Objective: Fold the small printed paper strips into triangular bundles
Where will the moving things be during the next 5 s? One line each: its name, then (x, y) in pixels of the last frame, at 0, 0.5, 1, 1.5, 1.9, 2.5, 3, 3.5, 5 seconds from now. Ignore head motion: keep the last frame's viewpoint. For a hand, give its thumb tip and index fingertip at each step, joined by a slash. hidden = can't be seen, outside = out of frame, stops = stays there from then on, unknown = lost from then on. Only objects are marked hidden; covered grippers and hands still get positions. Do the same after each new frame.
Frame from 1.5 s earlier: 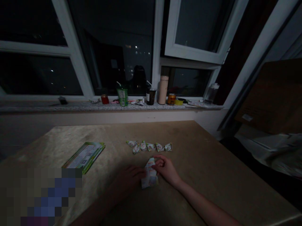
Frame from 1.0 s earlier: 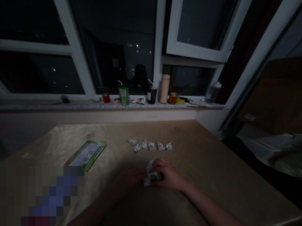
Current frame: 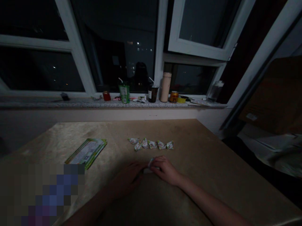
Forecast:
left hand: (139, 176)/(149, 166) (140, 173)/(146, 169) (146, 191)/(153, 175) (148, 197)/(153, 177) (151, 206)/(153, 181) (152, 205)/(154, 181) (152, 205)/(154, 179) (152, 205)/(153, 178) (152, 199)/(153, 171)
right hand: (150, 169)/(149, 171) (148, 161)/(151, 168) (148, 161)/(148, 162) (149, 165)/(147, 160) (150, 165)/(145, 158) (150, 164)/(145, 159) (150, 165)/(145, 160) (152, 168)/(148, 160) (159, 187)/(152, 170)

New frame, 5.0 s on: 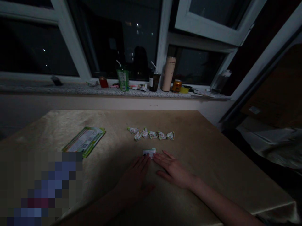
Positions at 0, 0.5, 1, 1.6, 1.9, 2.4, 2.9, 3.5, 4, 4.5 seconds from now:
left hand: (152, 185)/(152, 160) (153, 186)/(152, 160) (152, 183)/(154, 160) (152, 183)/(155, 158) (152, 183)/(154, 157) (152, 182)/(154, 157) (153, 182)/(153, 157) (152, 179)/(153, 157) (153, 190)/(156, 165) (153, 191)/(154, 164)
right hand: (158, 175)/(151, 159) (158, 172)/(153, 156) (158, 163)/(153, 154) (154, 154)/(151, 149) (154, 155)/(149, 150) (155, 162)/(150, 155) (157, 170)/(151, 159) stops

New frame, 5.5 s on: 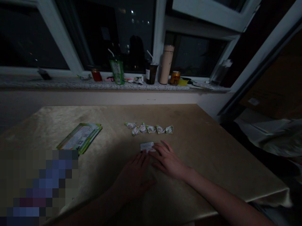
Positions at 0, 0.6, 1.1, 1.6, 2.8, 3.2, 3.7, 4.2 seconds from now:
left hand: (153, 182)/(150, 158) (145, 173)/(147, 153) (142, 173)/(147, 152) (139, 169)/(146, 154) (140, 170)/(146, 154) stops

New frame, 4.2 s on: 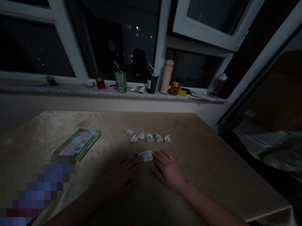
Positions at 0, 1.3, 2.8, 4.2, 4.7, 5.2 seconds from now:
small printed paper strip: (145, 156) (146, 156) (149, 161) (146, 164) (146, 163) (145, 162)
left hand: (138, 182)/(145, 163) (139, 182)/(147, 160) (141, 185)/(153, 172) (141, 190)/(150, 169) (142, 194)/(150, 168) (140, 201)/(150, 169)
right hand: (152, 169)/(150, 160) (152, 170)/(148, 162) (153, 170)/(150, 166) (155, 175)/(153, 172) (150, 163)/(153, 162) (148, 161)/(152, 161)

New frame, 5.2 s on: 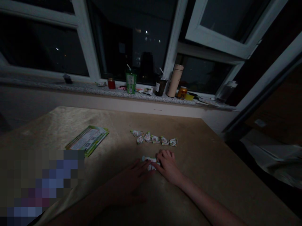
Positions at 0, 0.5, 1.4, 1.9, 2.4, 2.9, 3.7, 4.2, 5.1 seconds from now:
right hand: (153, 163)/(157, 163) (152, 163)/(158, 163) (152, 163)/(157, 162) (152, 163)/(157, 162) (152, 161)/(158, 162) (157, 164)/(161, 163) (156, 166)/(161, 161) (154, 170)/(161, 161) (157, 167)/(161, 160)

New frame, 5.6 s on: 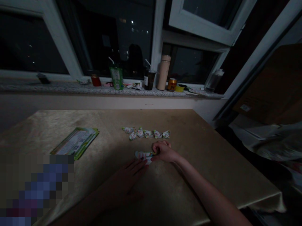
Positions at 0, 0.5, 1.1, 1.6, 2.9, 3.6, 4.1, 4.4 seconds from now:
left hand: (142, 197)/(150, 166) (141, 196)/(149, 167) (140, 198)/(149, 167) (139, 198)/(149, 167) (139, 199)/(149, 169) (137, 193)/(148, 169) (137, 190)/(148, 170) (140, 192)/(149, 169)
right hand: (152, 160)/(156, 153) (153, 159)/(155, 152) (154, 156)/(157, 152) (153, 155)/(156, 153) (153, 178)/(146, 167) (151, 182)/(145, 168) (151, 181)/(145, 168) (151, 180)/(145, 169)

